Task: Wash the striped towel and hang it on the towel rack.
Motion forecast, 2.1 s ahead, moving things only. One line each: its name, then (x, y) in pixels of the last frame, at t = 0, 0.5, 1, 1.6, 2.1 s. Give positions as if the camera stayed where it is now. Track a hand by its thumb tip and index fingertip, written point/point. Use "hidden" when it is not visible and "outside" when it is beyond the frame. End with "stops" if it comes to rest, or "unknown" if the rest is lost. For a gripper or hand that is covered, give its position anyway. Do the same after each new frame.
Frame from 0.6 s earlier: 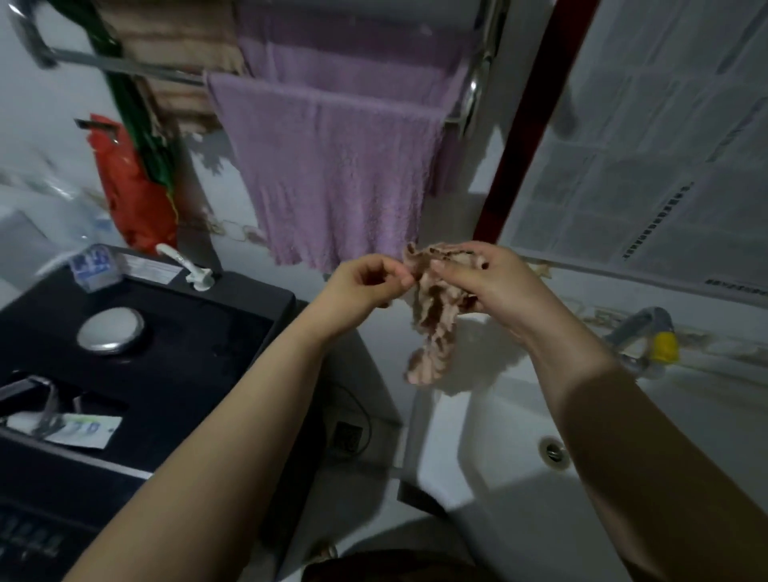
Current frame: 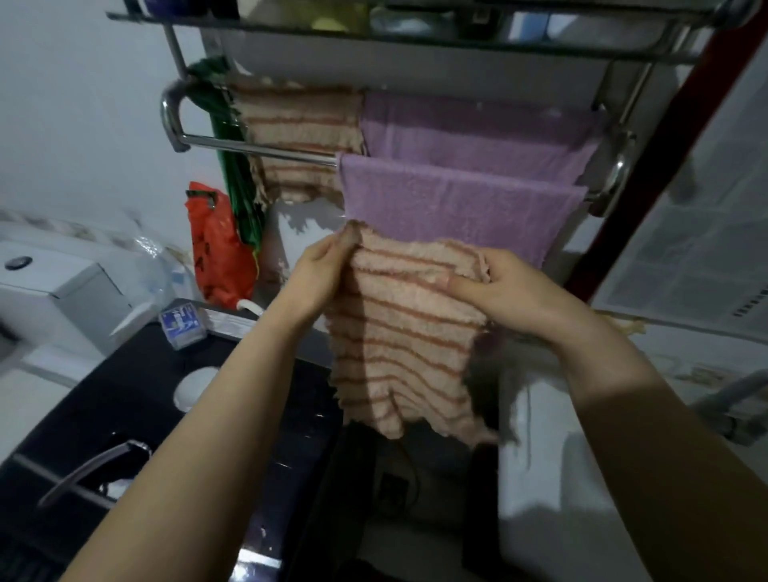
peach striped towel: (406, 330) (336, 292) (262, 187) (268, 206) (285, 194)
left hand: (356, 233)/(370, 250) (259, 200)/(253, 227) (210, 127)/(199, 102) (224, 136)/(217, 138) (233, 117)/(230, 125)
right hand: (433, 279)/(424, 271) (391, 228)/(395, 226) (297, 149)/(302, 104) (292, 128)/(312, 132) (311, 143)/(329, 156)

